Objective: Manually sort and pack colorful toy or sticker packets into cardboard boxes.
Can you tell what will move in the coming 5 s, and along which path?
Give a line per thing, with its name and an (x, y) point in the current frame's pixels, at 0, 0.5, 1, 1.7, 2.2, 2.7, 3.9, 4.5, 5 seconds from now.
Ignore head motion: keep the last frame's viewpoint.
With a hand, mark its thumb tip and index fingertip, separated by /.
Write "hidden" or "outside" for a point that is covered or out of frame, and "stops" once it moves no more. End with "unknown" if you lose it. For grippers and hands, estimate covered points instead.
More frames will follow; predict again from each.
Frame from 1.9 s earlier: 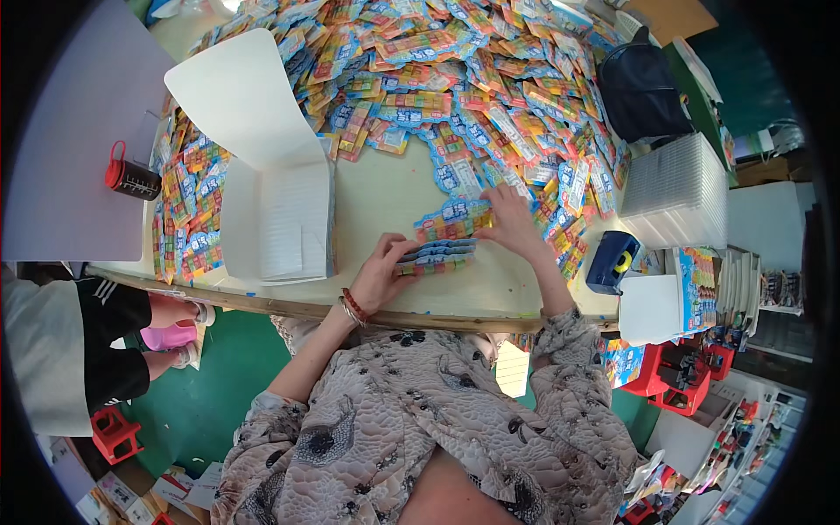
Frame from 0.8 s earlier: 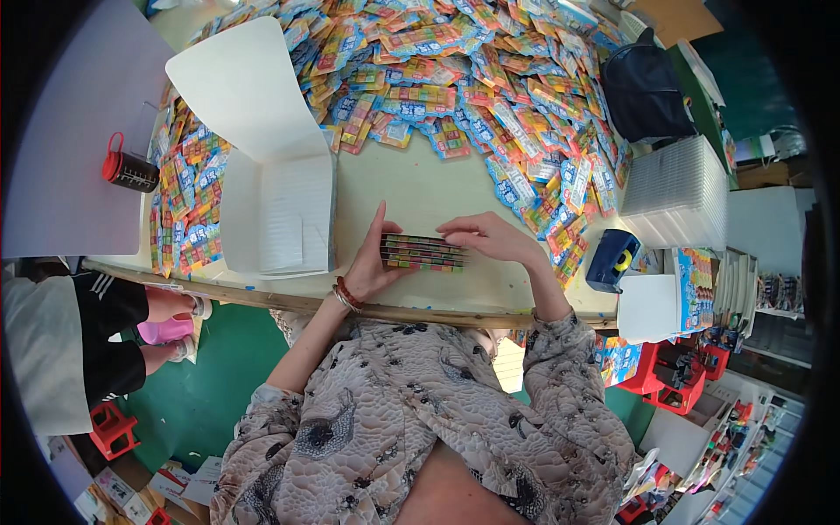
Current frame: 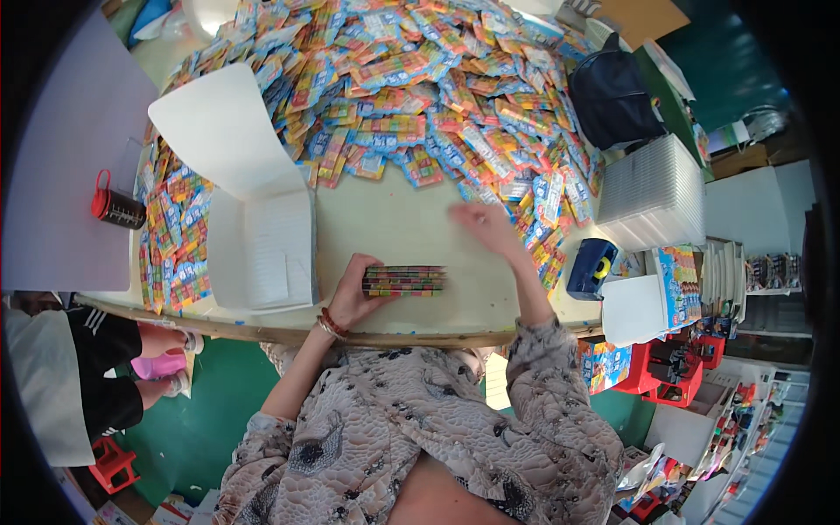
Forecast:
stack of colorful packets: (404, 280) (403, 283) (409, 282) (393, 274) (378, 280) (395, 268) (411, 264) (414, 269) (423, 271)
handful of colorful packets: hidden hidden hidden hidden (328, 85) (401, 97) (453, 193) (461, 192) hidden
left hand: (394, 296)/(380, 267) (394, 300)/(380, 269) (398, 297)/(385, 266) (388, 293)/(368, 265) (382, 295)/(365, 266) (386, 287)/(367, 259) (400, 298)/(386, 239) (405, 302)/(373, 229) (413, 297)/(389, 244)
right hand: (455, 219)/(455, 210) (467, 164)/(494, 115) (474, 177)/(497, 131) (413, 74)/(418, 85) (295, 99)/(300, 114) (387, 130)/(398, 120) (468, 217)/(466, 202) (468, 222)/(462, 208) (463, 231)/(451, 245)

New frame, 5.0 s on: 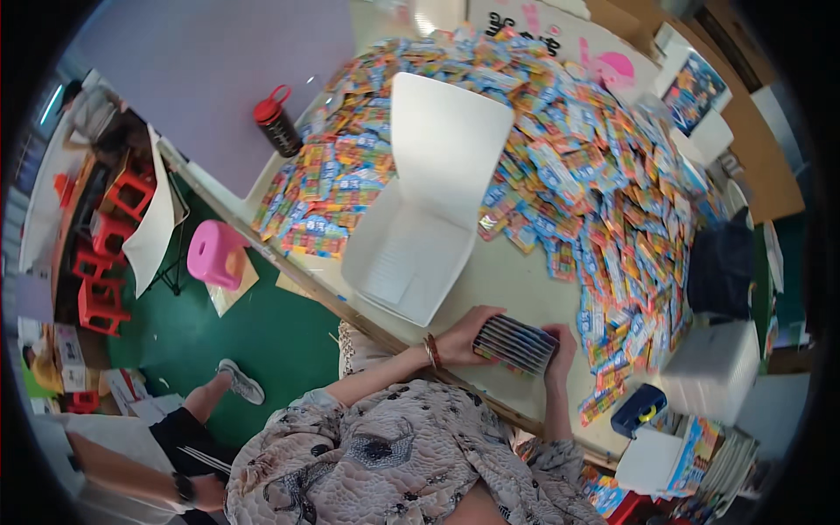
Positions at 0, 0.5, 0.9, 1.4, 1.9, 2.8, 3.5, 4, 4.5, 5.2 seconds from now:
stack of colorful packets: (514, 344) (498, 349) (501, 356) (491, 349) (490, 350) (493, 345) (493, 345) (507, 332) (510, 333) (503, 342)
colorful blister packet: (555, 173) (555, 173) (555, 173) (555, 173) (551, 170) (514, 315) hidden hidden hidden hidden
colorful blister packet: hidden hidden hidden hidden hidden hidden (562, 260) (525, 305) hidden hidden
colorful blister packet: hidden hidden hidden hidden hidden hidden hidden hidden (561, 269) (517, 313)
left hand: (495, 361)/(503, 308) (484, 369)/(487, 315) (481, 370)/(491, 317) (472, 361)/(480, 313) (473, 360)/(478, 313) (475, 363)/(484, 303) (475, 361)/(486, 306) (484, 360)/(486, 276) (484, 358)/(492, 281) (479, 366)/(484, 282)
right hand: (561, 328)/(545, 334) (536, 333)/(528, 342) (556, 350)/(546, 346) (546, 328)/(528, 337) (555, 206)/(575, 172) (558, 195)/(546, 198) (574, 278)/(585, 263) (561, 315)/(547, 307) (592, 281)/(590, 276) (562, 356)/(558, 323)

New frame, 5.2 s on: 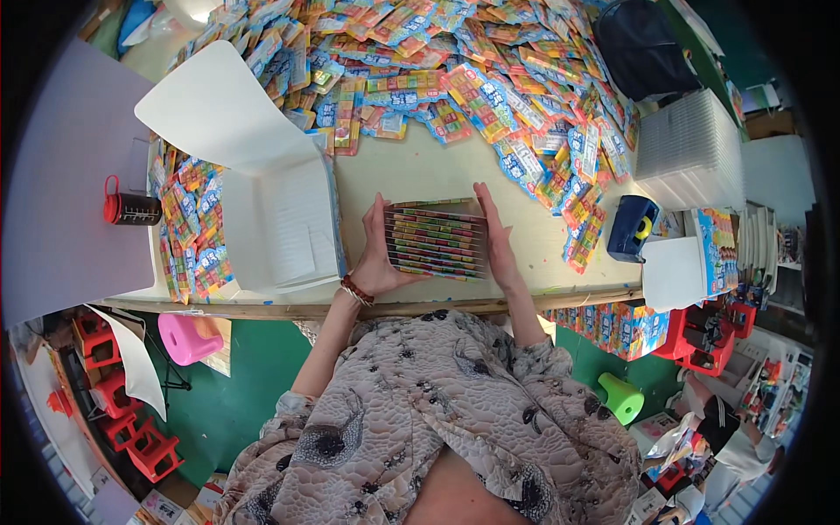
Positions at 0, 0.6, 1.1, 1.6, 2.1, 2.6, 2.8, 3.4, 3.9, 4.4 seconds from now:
colorful blister packet: hidden hidden hidden (428, 181) (436, 182) (498, 77) stops
right hand: (505, 220)/(485, 185) (481, 192)/(465, 192) (464, 191)/(455, 189) (473, 178)/(463, 172) (480, 168)/(473, 170) (499, 197)/(474, 181) (502, 223)/(480, 199) (474, 243)/(480, 195) (479, 223)/(474, 191) (478, 228)/(472, 199)

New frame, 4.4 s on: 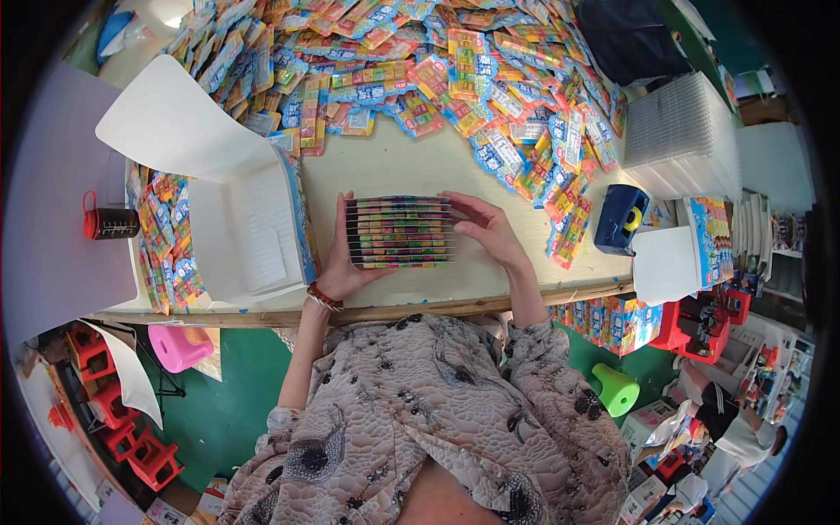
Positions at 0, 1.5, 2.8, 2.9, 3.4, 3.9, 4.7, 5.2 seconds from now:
stack of colorful packets: (399, 231) (402, 231) (402, 232) (402, 232) (403, 232) (403, 232) (408, 238) (373, 283)
left hand: (396, 269)/(339, 193) (399, 272)/(337, 195) (397, 270)/(340, 195) (398, 270)/(340, 195) (398, 271)/(341, 195) (399, 271)/(342, 196) (402, 276)/(354, 200) (336, 317)/(302, 233)
right hand: (454, 226)/(446, 194) (458, 229)/(450, 192) (458, 229)/(451, 192) (458, 229)/(451, 192) (456, 228)/(451, 191) (460, 231)/(454, 192) (441, 272)/(441, 205) (420, 308)/(415, 220)

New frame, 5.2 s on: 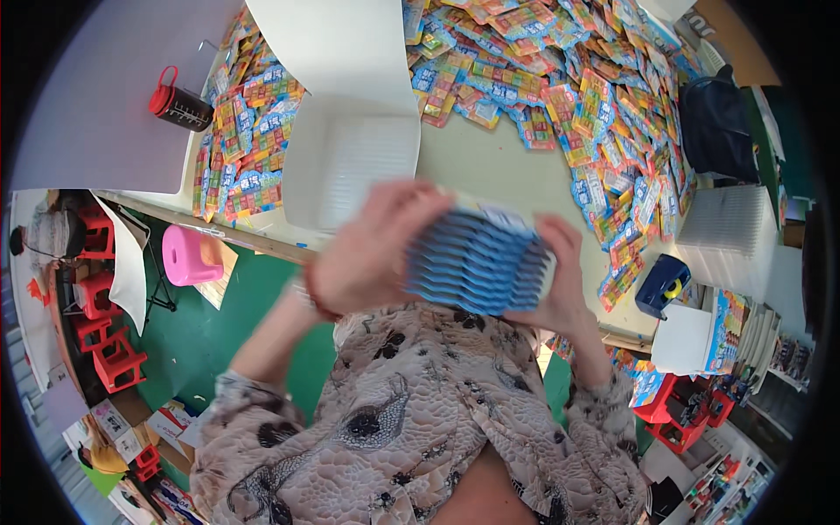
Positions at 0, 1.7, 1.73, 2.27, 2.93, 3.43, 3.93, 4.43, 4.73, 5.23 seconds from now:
stack of colorful packets: (478, 260) (378, 217) (378, 216) (377, 213) (377, 207) (392, 217) (382, 210) (341, 167) (327, 167) (327, 167)
white cardboard box with lid: (352, 131) (352, 131) (352, 131) (352, 131) (352, 131) (374, 157) (350, 155) (302, 118) stops
left hand: (424, 280)/(446, 187) (353, 246)/(375, 160) (355, 247)/(379, 161) (360, 232)/(380, 170) (365, 223)/(385, 159) (370, 261)/(388, 159) (368, 244)/(381, 185) (341, 216)/(328, 139) (431, 212)/(432, 152) (501, 174)/(505, 142)
right hand: (498, 300)/(533, 219) (412, 241)/(402, 170) (413, 243)/(401, 172) (407, 246)/(409, 239) (413, 226)/(414, 225) (442, 167)/(482, 129) (428, 163)/(425, 115) (373, 117)/(380, 85) (512, 89)/(516, 79) (581, 123)/(588, 116)

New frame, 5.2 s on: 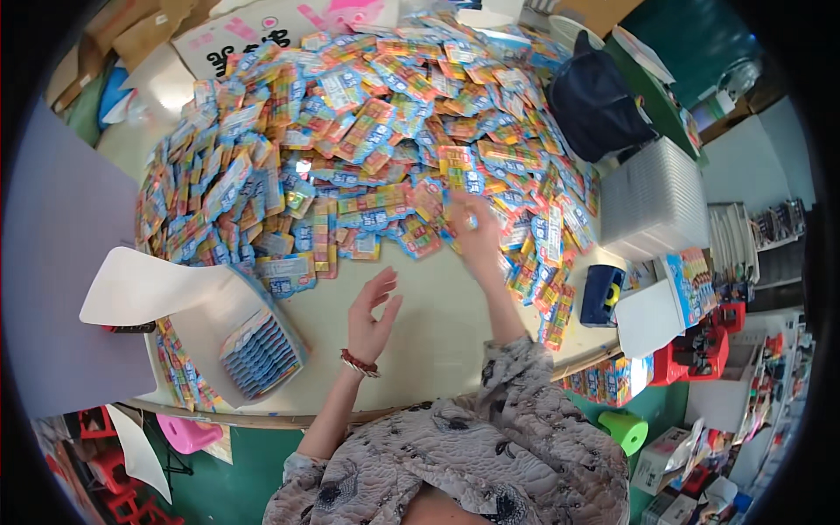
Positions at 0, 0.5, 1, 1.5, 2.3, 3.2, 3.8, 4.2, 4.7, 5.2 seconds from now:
fanned bunch of colorful packets: hidden (457, 183) (445, 179) (423, 224) (405, 251) (410, 271) (399, 262) (391, 276) (385, 291) (382, 293)
colorful blister packet: hidden hidden hidden hidden hidden hidden (435, 234) (433, 221) (428, 202) (428, 202)
colorful blister packet: hidden hidden hidden hidden hidden hidden hidden hidden (398, 240) (417, 244)
left hand: (398, 299)/(390, 269) (443, 237)/(427, 233) (451, 199)/(440, 199) (424, 230)/(407, 217) (412, 260)/(401, 250) (426, 274)/(400, 247) (409, 264)/(397, 251) (402, 280)/(391, 262) (393, 294)/(385, 278) (389, 297)/(382, 279)
right hand: (451, 208)/(457, 196) (533, 152)/(553, 148) (481, 175)/(492, 150) (455, 202)/(481, 181) (445, 244)/(461, 216) (394, 262)/(381, 235) (440, 263)/(442, 254) (425, 239)/(435, 222) (394, 255)/(401, 247) (422, 242)/(432, 214)

